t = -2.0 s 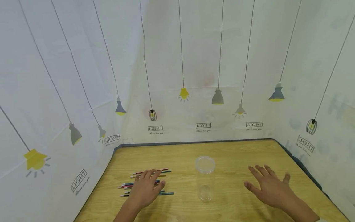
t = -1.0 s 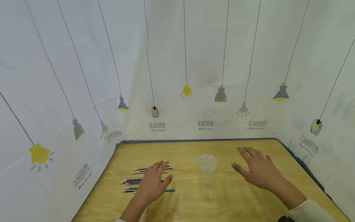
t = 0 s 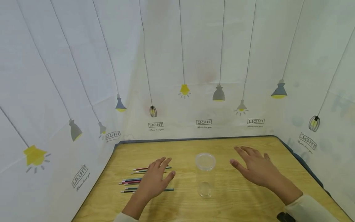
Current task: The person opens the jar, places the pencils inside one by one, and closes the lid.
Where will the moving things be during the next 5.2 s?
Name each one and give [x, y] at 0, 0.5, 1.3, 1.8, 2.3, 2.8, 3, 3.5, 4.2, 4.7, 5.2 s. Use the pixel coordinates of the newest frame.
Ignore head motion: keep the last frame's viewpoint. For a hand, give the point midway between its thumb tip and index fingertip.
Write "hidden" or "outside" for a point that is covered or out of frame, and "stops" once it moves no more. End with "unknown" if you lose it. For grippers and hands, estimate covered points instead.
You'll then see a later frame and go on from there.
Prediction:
left hand: [174, 162] [183, 162] [201, 170] [203, 169] [208, 171] [207, 172] [207, 171] [209, 175] [209, 175] [206, 172] [208, 174]
right hand: [229, 152] [218, 148] [202, 152] [201, 153] [199, 157] stops

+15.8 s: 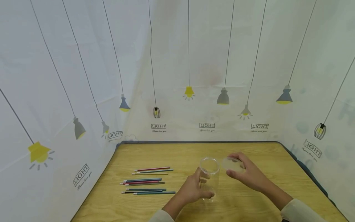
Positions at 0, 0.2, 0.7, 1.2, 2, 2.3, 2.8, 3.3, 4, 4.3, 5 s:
translucent round jar lid: [232, 165] [239, 168] [248, 182] [252, 189] [259, 187] [259, 186] [262, 185] stops
right hand: [225, 160] [231, 163] [238, 176] [243, 184] [249, 180] [250, 179] [253, 178] [250, 173] [226, 170] [214, 171] [202, 173]

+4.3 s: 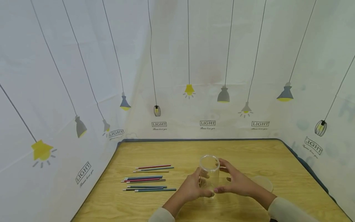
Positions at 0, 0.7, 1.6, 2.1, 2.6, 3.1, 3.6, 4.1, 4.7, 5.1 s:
teal pencil: [155, 191] [155, 191] [155, 191] [155, 191] [154, 189] [154, 187] [153, 186] [154, 192] [149, 199] [144, 201]
left hand: [210, 179] [211, 179] [184, 181] [157, 185] [156, 185] [154, 184] [152, 181] [152, 183] [144, 185] [140, 182]
right hand: [214, 168] [202, 170] stops

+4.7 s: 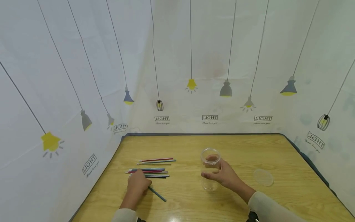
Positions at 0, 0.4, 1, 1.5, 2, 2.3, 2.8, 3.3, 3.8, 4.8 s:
teal pencil: [152, 189] [147, 191] [145, 162] [152, 151] [164, 140] [171, 136] [187, 128] [193, 129] [193, 122] [193, 128]
left hand: [148, 178] [143, 174] [141, 150] [145, 138] [153, 127] [160, 120] [175, 112] [182, 112] [182, 124] [197, 132]

